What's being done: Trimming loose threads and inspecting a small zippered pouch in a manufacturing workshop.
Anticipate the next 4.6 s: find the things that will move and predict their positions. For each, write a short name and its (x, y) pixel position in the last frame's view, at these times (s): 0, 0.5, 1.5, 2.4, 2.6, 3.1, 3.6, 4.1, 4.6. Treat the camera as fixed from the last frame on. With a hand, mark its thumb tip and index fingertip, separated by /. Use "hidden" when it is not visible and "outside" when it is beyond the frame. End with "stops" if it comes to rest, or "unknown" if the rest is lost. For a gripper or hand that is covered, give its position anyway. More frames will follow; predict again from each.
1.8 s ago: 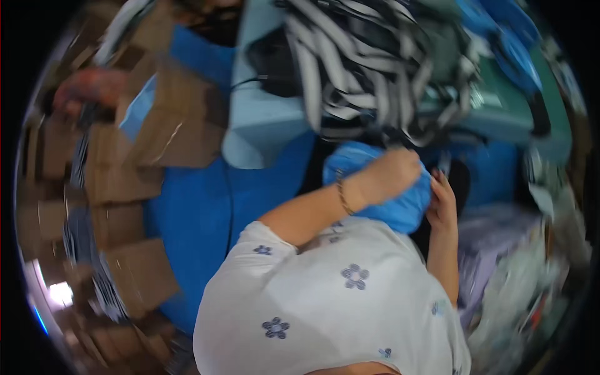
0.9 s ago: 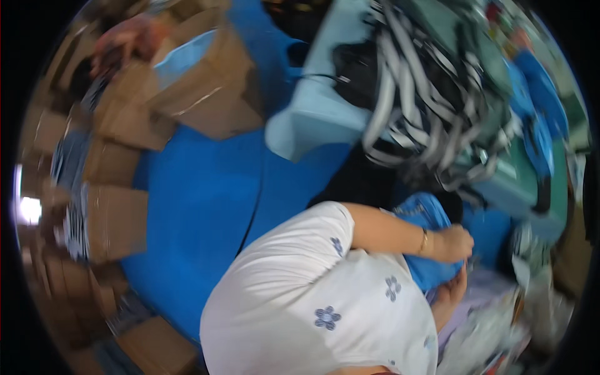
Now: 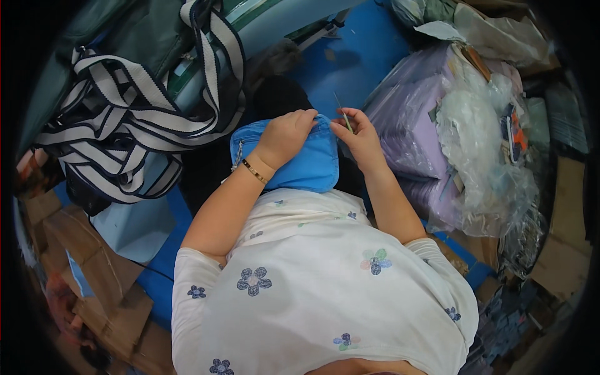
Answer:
metal thread snips: (344, 114) (339, 105) (338, 128) (342, 122) (341, 124) (338, 125) (337, 124) (337, 124) (330, 122)
left hand: (310, 124)/(314, 114) (311, 126)/(316, 116) (318, 115)/(321, 109) unknown
right hand: (331, 124)/(338, 111) (327, 116)/(332, 104) (339, 136)/(344, 123) (350, 130)/(348, 115) (350, 132)/(348, 117) (347, 134)/(344, 117) (345, 133)/(342, 117) (346, 134)/(343, 116) (339, 128)/(342, 122)

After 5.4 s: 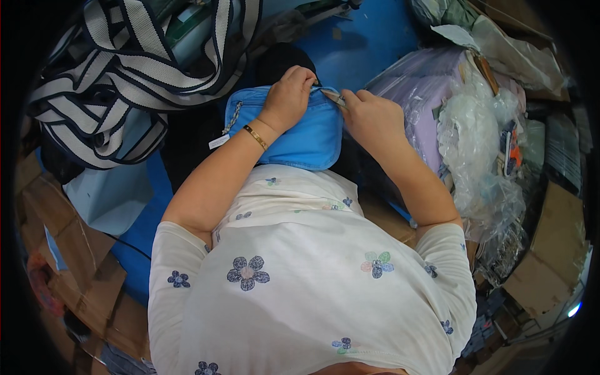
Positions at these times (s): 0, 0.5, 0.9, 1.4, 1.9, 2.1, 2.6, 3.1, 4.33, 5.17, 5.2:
blue zippered pouch: (285, 129) (285, 130) (285, 129) (286, 124) (290, 121) (307, 121) (304, 124) (310, 130) (315, 131) (314, 134) (313, 137)
metal thread snips: (336, 98) (335, 98) (335, 99) (355, 92) (361, 115) (381, 117) (369, 97) (352, 112) (366, 117) stops
left hand: (312, 79)/(311, 80) (311, 80)/(311, 81) (311, 79)/(311, 80) (283, 67)/(279, 64) (245, 54)/(247, 50) (253, 74)/(251, 65) (311, 113)/(300, 78) (317, 110)/(320, 66) (317, 116)/(308, 77) (321, 121)/(312, 90) (322, 123)/(314, 93)
right hand: (346, 109)/(344, 94) (348, 104)/(350, 102) (347, 104)/(351, 103) (340, 103)/(352, 100) (339, 125)/(341, 115) (363, 128)/(359, 112) (355, 109)/(352, 93) (354, 121)/(355, 96) (365, 124)/(368, 106) stops

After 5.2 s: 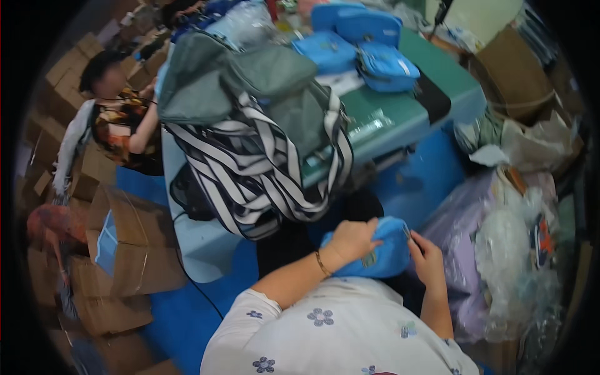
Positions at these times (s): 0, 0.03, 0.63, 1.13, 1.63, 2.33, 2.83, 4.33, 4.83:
blue zippered pouch: (373, 253) (372, 255) (375, 239) (381, 220) (381, 230) (381, 236) (382, 237) (376, 235) (373, 238)
metal thread snips: (412, 238) (412, 241) (432, 244) (416, 233) (419, 241) (423, 233) (423, 234) (413, 187) (393, 196)
left hand: (379, 245)/(375, 223) (379, 246)/(376, 225) (382, 227)/(377, 206) (356, 199)/(362, 196) (353, 198)/(352, 185) (351, 211)/(353, 203) (354, 215)/(355, 208) (348, 220)/(350, 221) (343, 223)/(344, 217)
right hand: (410, 243)/(412, 233) (410, 244)/(412, 234) (422, 240)/(426, 233) (403, 239)/(406, 233) (401, 250)/(407, 231) (410, 249)/(409, 223) (409, 248)/(410, 223) (403, 184)/(408, 181) (393, 199)/(388, 205)

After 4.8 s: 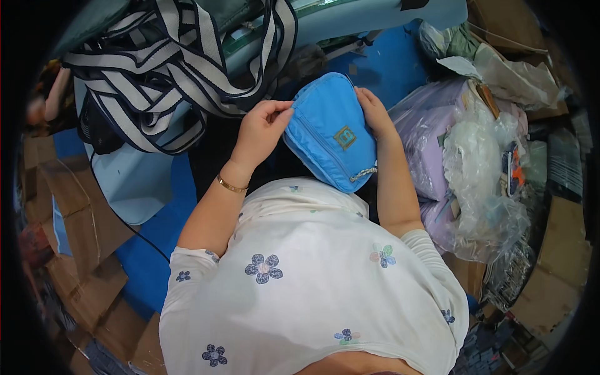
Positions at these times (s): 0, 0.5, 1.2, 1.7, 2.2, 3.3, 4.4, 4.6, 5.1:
metal thread snips: (353, 85) (394, 101) (336, 142) (330, 140) (331, 137) (331, 134) (321, 135) stops
left hand: (292, 113)/(292, 106) (313, 134)/(311, 122) (310, 130)/(313, 124) (307, 127)/(311, 124) (305, 125)/(309, 122) (295, 125)/(298, 125) stops
right hand: (354, 89)/(347, 96) (384, 100)/(389, 97) (331, 151)/(339, 126) (327, 148)/(332, 125) (329, 145)/(333, 124) (333, 140)/(342, 124) (321, 144)/(329, 131) stops

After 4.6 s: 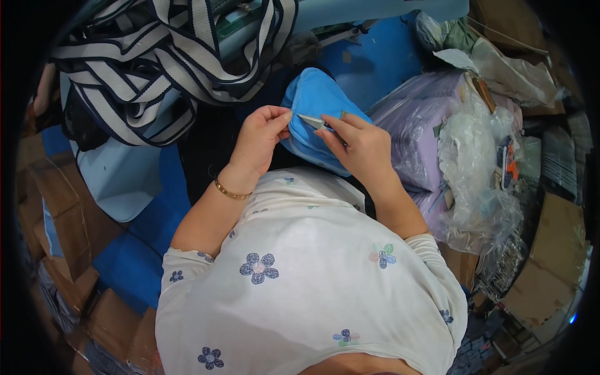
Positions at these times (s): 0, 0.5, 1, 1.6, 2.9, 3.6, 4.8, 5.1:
blue zippered pouch: (324, 122) (325, 121) (329, 123) (332, 124) (329, 132) (329, 135) (333, 143) (325, 142)
metal thread snips: (321, 126) (319, 123) (318, 121) (376, 105) (390, 117) (387, 117) (393, 134) (393, 130)
right hand: (320, 134)/(328, 120) (320, 133)/(327, 117) (321, 130)/(328, 116) (365, 111)/(367, 112) (373, 124)/(380, 119) (376, 121)/(378, 118) (374, 153)/(375, 131) (371, 144)/(374, 127)

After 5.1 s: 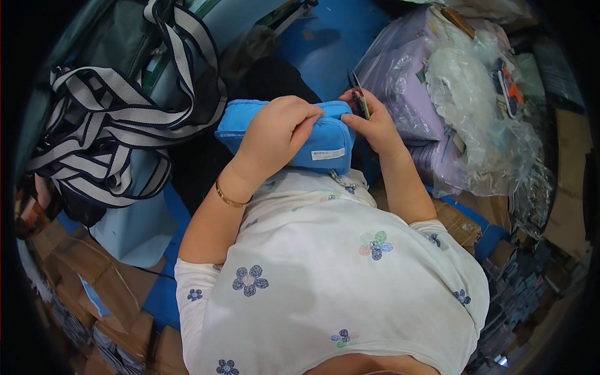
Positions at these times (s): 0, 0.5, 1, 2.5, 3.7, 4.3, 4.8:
metal thread snips: (360, 97) (356, 91) (365, 85) (346, 108) stops
left hand: (313, 122)/(319, 113) (322, 118)/(324, 111) (318, 98)/(316, 95) (322, 89)/(318, 86) stops
right hand: (341, 120)/(340, 100) (341, 111)/(340, 96) (357, 99)/(360, 83) (350, 118)/(353, 105) stops

